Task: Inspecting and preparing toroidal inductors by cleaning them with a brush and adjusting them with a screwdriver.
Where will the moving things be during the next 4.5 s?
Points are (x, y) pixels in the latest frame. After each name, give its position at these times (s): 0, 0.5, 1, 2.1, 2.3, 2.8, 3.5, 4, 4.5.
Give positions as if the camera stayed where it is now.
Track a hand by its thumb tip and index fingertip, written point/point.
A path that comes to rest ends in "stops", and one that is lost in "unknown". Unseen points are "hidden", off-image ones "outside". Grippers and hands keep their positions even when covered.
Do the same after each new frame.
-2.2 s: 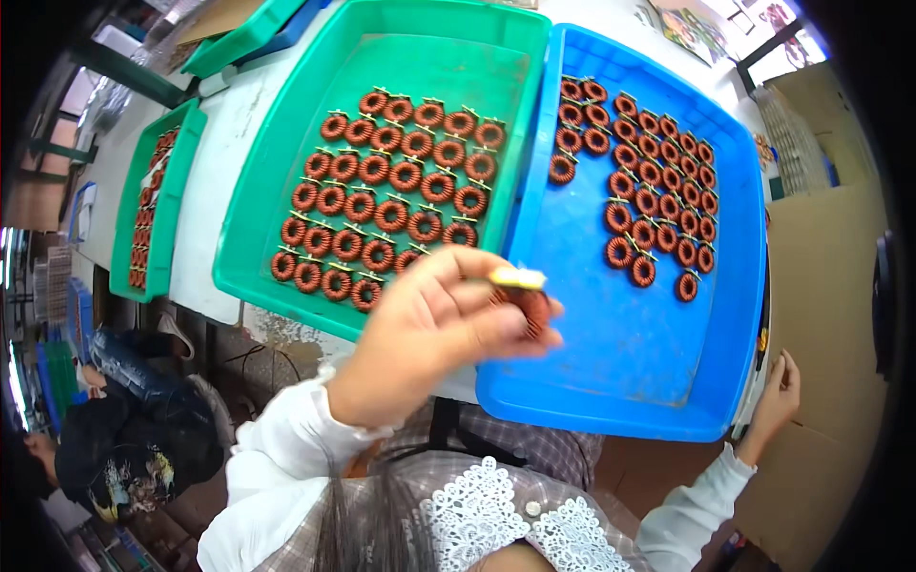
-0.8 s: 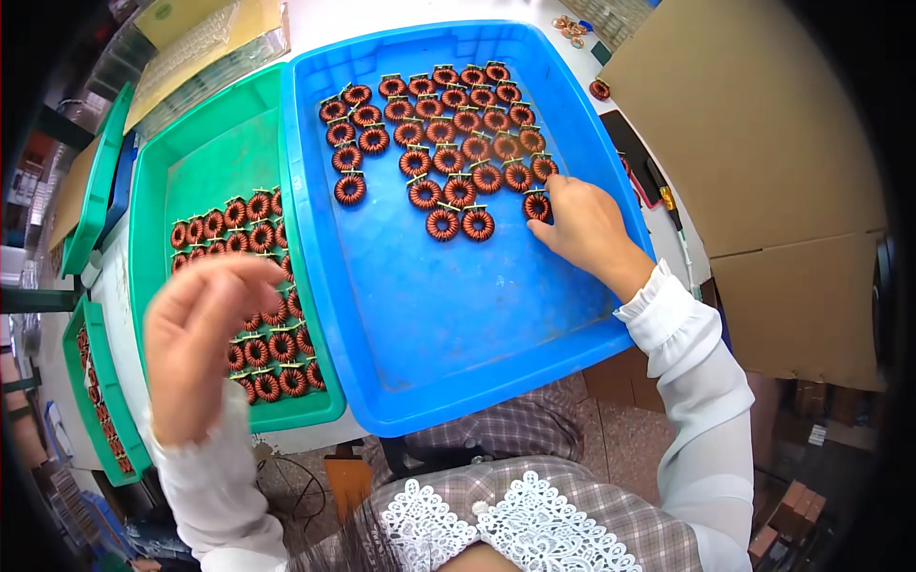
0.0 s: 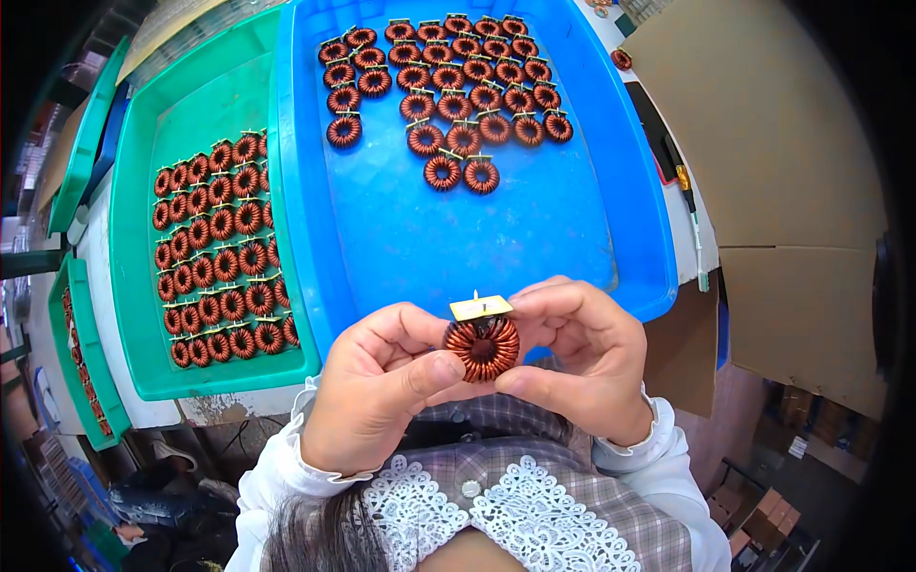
copper toroidal inductor: (482, 343) (479, 364) (483, 371) (487, 379) (479, 363) (407, 344) (214, 116) (263, 117) (263, 117)
left hand: (448, 359)/(452, 340) (444, 379)/(433, 357) (450, 390)/(437, 364) (442, 380)/(480, 348) (443, 376)/(473, 333) (390, 331)/(450, 305) (230, 112)/(218, 114) (268, 116)/(260, 118) (356, 131)/(341, 132)
right hand: (502, 384)/(511, 301) (497, 401)/(512, 336) (500, 411)/(517, 344) (471, 442)/(499, 330) (468, 407)/(493, 325) (503, 344)/(505, 318) (541, 264)/(538, 257) (522, 276)/(521, 267) (516, 274)/(518, 266)

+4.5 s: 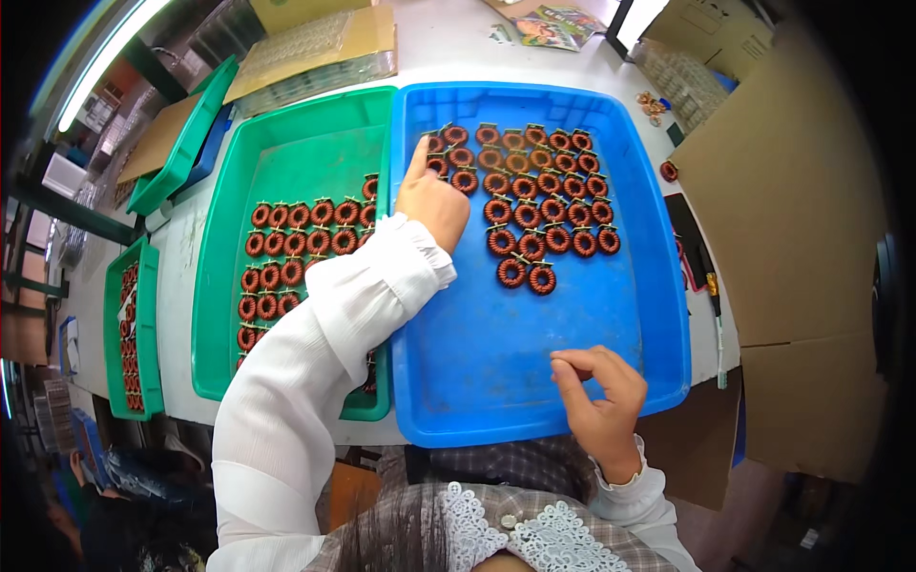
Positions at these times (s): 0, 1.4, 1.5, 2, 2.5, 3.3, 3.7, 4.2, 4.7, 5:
copper toroidal inductor: hidden (529, 423) (525, 420) (513, 426) (520, 437) (517, 430) (512, 446) (508, 451) (495, 452) (500, 448)
left hand: (443, 221)/(431, 220) (492, 435)/(504, 407) (491, 432)/(500, 403) (517, 461)/(524, 400) (496, 444)/(517, 417) (489, 424)/(527, 407) (482, 423)/(529, 430) (488, 416)/(535, 445) (482, 413)/(523, 455) (471, 413)/(523, 436)
right hand: (559, 365)/(561, 359) (520, 452)/(549, 403) (519, 452)/(552, 405) (514, 460)/(521, 450) (510, 459)/(542, 411) (511, 457)/(543, 414) (540, 435)/(537, 411) (538, 427)/(541, 424) (539, 427)/(541, 419) (536, 443)/(532, 429)

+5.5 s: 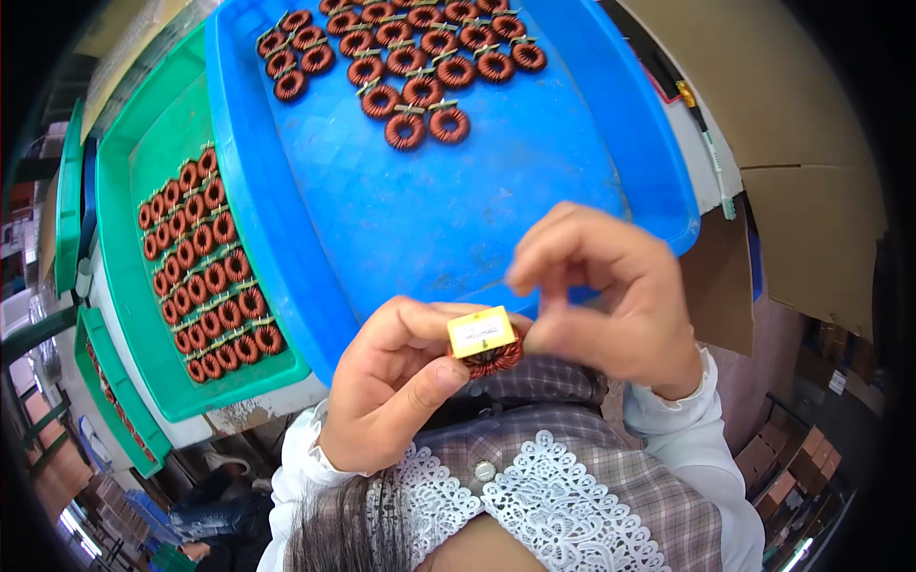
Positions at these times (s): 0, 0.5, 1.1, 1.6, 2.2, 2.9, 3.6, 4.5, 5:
copper toroidal inductor: (487, 345) (706, 135) (683, 128) stops
copper toroidal inductor: (449, 124) (449, 124) (449, 124) (449, 124) (470, 285) (472, 339) (465, 326) (456, 300) (446, 302)
left hand: (455, 374)/(469, 342) (468, 362)/(458, 308) (474, 368)/(470, 319) (496, 397)/(499, 353) (443, 326)/(432, 283) (476, 395)/(470, 293) (420, 341)/(465, 299) (407, 313)/(456, 278) (387, 290)/(455, 283)
right hand: (524, 331)/(525, 296) (706, 146)/(715, 131) (710, 135)/(706, 139) (494, 167)/(506, 132) (488, 328)/(479, 237) (496, 386)/(490, 337) (675, 105)/(674, 80) (644, 67)/(677, 45) (653, 68)/(684, 50)

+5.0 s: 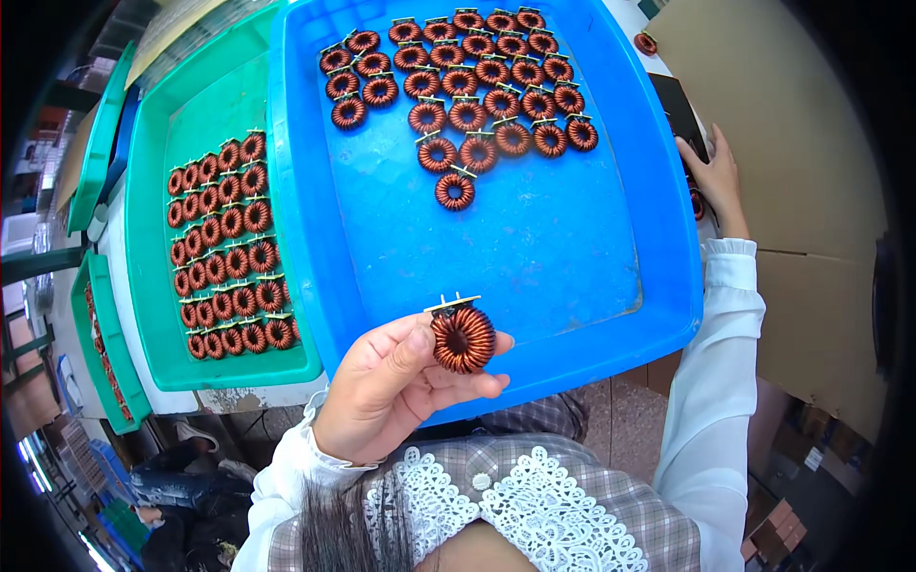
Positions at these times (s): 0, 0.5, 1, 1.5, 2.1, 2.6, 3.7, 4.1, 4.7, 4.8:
copper toroidal inductor: (462, 337) (441, 338) (456, 340) (468, 382) (466, 354) (449, 335) (487, 352) (481, 366) stops
yellow and black hand tool: hidden (702, 199) (736, 202) (728, 201) stops
left hand: (416, 319)/(473, 323) (397, 328)/(447, 320) (413, 325)/(454, 315) (429, 348)/(463, 351) (430, 339)/(473, 346) (406, 337)/(449, 312) (453, 374)/(451, 342) (477, 402)/(473, 324) (438, 374)/(474, 350) (434, 366)/(478, 346)
right hand: (684, 143)/(716, 129) (706, 204)/(709, 204) (736, 200)/(745, 194) (489, 376)/(486, 345) (493, 331)/(502, 310) (508, 348)/(520, 344) (483, 397)/(499, 309) (476, 408)/(490, 364) (530, 348)/(537, 333) (533, 348)/(538, 339)

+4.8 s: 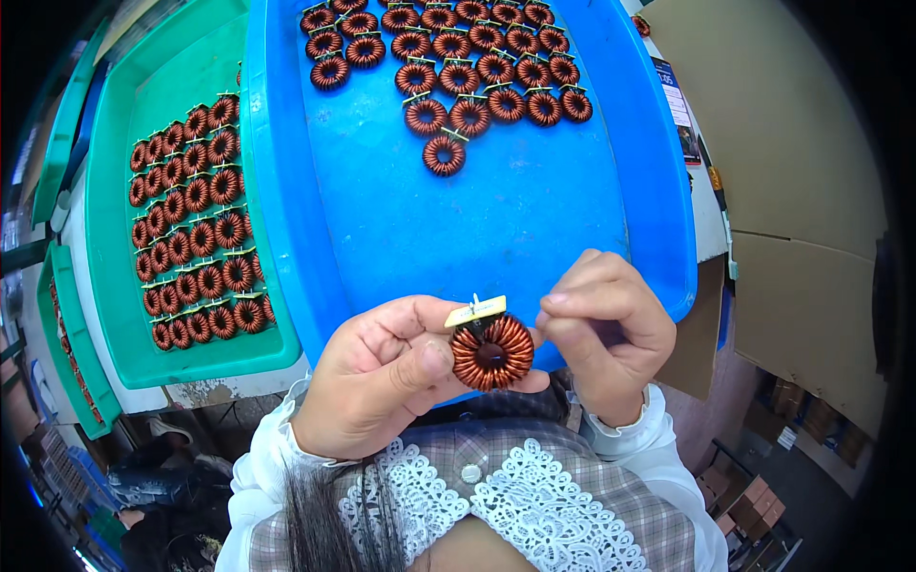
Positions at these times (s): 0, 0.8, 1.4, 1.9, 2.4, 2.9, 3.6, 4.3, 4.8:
copper toroidal inductor: (491, 349) (483, 325) (474, 299) (148, 102) (227, 82) stops
copper toroidal inductor: (329, 71) (329, 71) (329, 71) (329, 71) (329, 71) (367, 89) (463, 147) (498, 328) (502, 342)
left hand: (437, 346)/(480, 321) (433, 316)/(486, 293) (444, 312)/(469, 271) (150, 109)/(156, 94) (232, 82)/(223, 84) (377, 52)/(340, 38) (440, 173)/(441, 130) (465, 370)/(478, 304) (469, 380)/(461, 329)
right hand: (543, 322)/(549, 311) (807, 517)/outside (771, 571)/outside (610, 245)/(610, 248) (584, 252)/(582, 251) (580, 252)/(579, 252) (580, 269)/(590, 248) (506, 365)/(532, 292) (507, 389)/(532, 302)

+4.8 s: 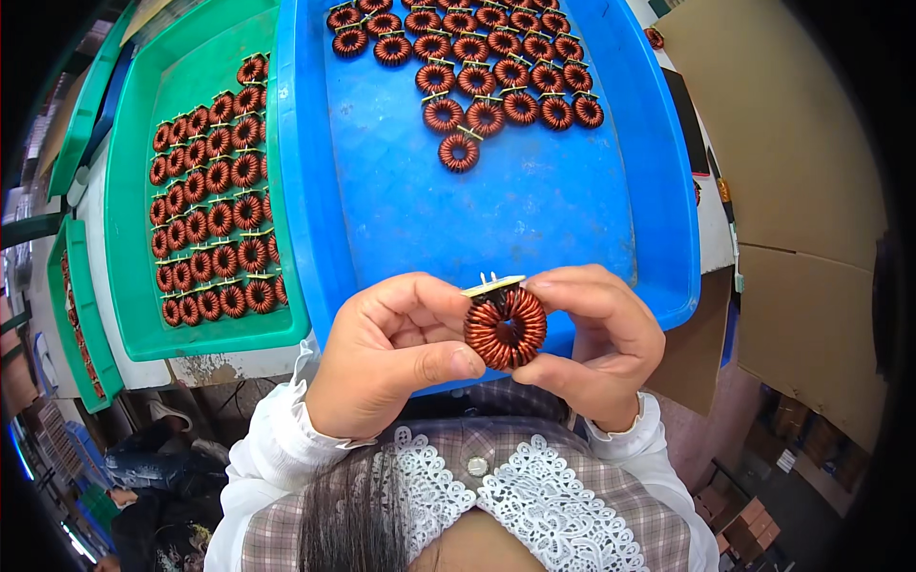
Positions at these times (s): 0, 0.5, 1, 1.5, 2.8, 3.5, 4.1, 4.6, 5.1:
copper toroidal inductor: (505, 325) (511, 319) (491, 325) (503, 338) (496, 342) (505, 346) (498, 344) (497, 351) (498, 358)
left hand: (471, 360)/(467, 312) (473, 348)/(471, 301) (497, 399)/(500, 273) (468, 380)/(487, 309) (451, 350)/(493, 302) (481, 367)/(489, 322) (441, 341)/(477, 317) (445, 332)/(485, 322) (458, 334)/(479, 332)
right hand: (508, 374)/(536, 287) (508, 372)/(543, 288) (497, 371)/(498, 363) (493, 376)/(540, 294) (506, 382)/(538, 313) (533, 336)/(536, 326) (544, 311)/(529, 312) (538, 334)/(537, 326) (544, 335)/(546, 333)

